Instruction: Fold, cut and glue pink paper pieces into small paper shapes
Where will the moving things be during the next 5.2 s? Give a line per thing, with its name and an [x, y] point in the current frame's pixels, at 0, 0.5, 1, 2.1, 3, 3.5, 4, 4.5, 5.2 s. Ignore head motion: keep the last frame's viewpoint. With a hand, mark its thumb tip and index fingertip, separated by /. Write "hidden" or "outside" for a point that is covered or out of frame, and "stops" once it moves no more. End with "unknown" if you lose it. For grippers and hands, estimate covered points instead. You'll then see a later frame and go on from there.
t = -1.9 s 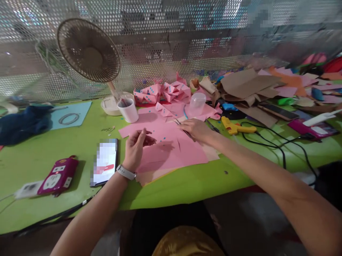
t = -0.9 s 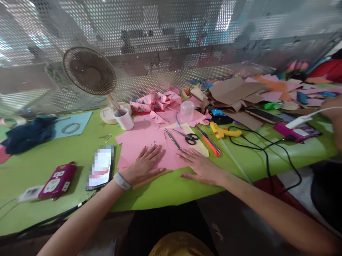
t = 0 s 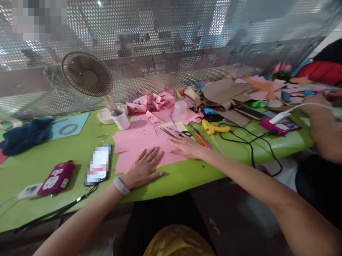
metal tweezers: [168, 132] [176, 124] stops
left hand: [163, 175]/[165, 154] [157, 164]/[148, 142] [153, 165]/[147, 143] [131, 152]/[147, 147] [154, 153]/[151, 140] [155, 180]/[159, 152] [137, 142]/[141, 139] [145, 177]/[158, 169] [170, 151]/[169, 143]
right hand: [171, 153]/[167, 142] [157, 151]/[157, 136] [163, 152]/[159, 142] [138, 181]/[134, 164] [179, 153]/[174, 152] [186, 156]/[179, 157] [187, 125]/[184, 125] [192, 162]/[181, 160] [183, 154]/[167, 147]

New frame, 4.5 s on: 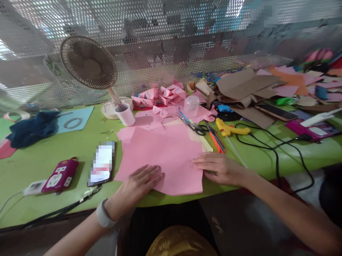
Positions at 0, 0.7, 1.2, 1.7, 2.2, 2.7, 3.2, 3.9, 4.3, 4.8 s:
large pink paper sheet: [162, 158] [162, 157] [162, 159] [160, 157] [153, 149] [151, 150] [151, 147] [152, 149] [153, 148] [159, 145]
left hand: [150, 183]/[165, 175] [180, 157]/[179, 146] [171, 236]/[174, 238] [162, 202]/[165, 164] [158, 176]/[160, 150] [161, 184]/[165, 159] [158, 177]/[159, 151] [156, 177]/[157, 149] [155, 173]/[158, 149] [163, 163]/[162, 143]
right hand: [204, 169]/[192, 167] [195, 160]/[177, 151] [202, 180]/[184, 165] [194, 175]/[186, 173] [171, 143]/[172, 136] [164, 162]/[161, 148] [167, 168]/[164, 150] [165, 167]/[162, 149] [165, 168]/[162, 149] [168, 167]/[164, 150]

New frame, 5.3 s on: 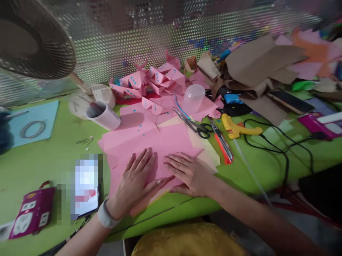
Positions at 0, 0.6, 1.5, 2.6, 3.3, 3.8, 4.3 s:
right hand: [169, 192]/[163, 166] [179, 191]/[174, 157] [178, 188]/[172, 160] stops

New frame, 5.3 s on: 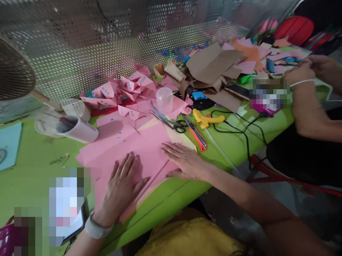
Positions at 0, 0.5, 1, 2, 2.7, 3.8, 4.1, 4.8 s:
large pink paper sheet: [138, 159] [136, 165] [139, 162] [132, 171] stops
left hand: [148, 179]/[139, 156] [148, 178]/[140, 158] [148, 179]/[140, 158] [191, 189]/[165, 156] [161, 227]/[142, 188] outside/[125, 213] [138, 253]/[122, 211] [144, 244]/[133, 204]
right hand: [166, 177]/[161, 149] [159, 179]/[157, 150] [167, 172]/[165, 144] [168, 171]/[159, 154] [165, 180]/[158, 154] [176, 173]/[171, 147] [158, 159]/[158, 146] [130, 157]/[127, 145]

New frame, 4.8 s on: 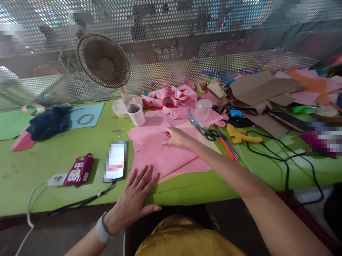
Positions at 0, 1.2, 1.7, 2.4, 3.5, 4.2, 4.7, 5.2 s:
large pink paper sheet: [163, 153] [190, 153] [181, 162] [182, 162] [177, 166] [178, 172] [179, 176] [181, 183]
left hand: [159, 209]/[160, 175] [153, 159]/[167, 151] [153, 174]/[167, 168] [150, 172]/[171, 164] [185, 144]/[177, 132] [191, 137]/[182, 133] [190, 142]/[186, 138] [189, 137]/[180, 141]
right hand: [163, 144]/[164, 134] [214, 141]/[210, 141] [206, 168]/[193, 161] [207, 148]/[194, 144] [193, 130]/[194, 121] [187, 122]/[188, 129] [184, 125]/[193, 133] [183, 126]/[187, 134]

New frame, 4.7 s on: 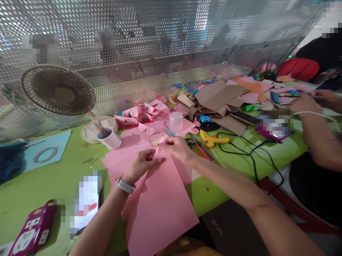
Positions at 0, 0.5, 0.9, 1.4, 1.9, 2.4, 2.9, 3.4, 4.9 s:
large pink paper sheet: [159, 203] [162, 210] [160, 211] [159, 209] [158, 212] [156, 212] [155, 211] [152, 212] [162, 190]
left hand: [165, 160]/[163, 156] [163, 156]/[157, 161] [163, 156]/[155, 164] [164, 157]/[156, 163] [164, 158]/[158, 163] [163, 155]/[160, 162] [162, 155]/[160, 159] [164, 156]/[158, 163] [152, 181]/[141, 192]
right hand: [157, 144]/[168, 149] [155, 147]/[161, 152] [154, 147]/[161, 153] [157, 144]/[162, 151] [157, 145]/[158, 152] [154, 148]/[156, 155] [154, 149]/[155, 154] [155, 147]/[155, 151] [169, 136]/[172, 140]

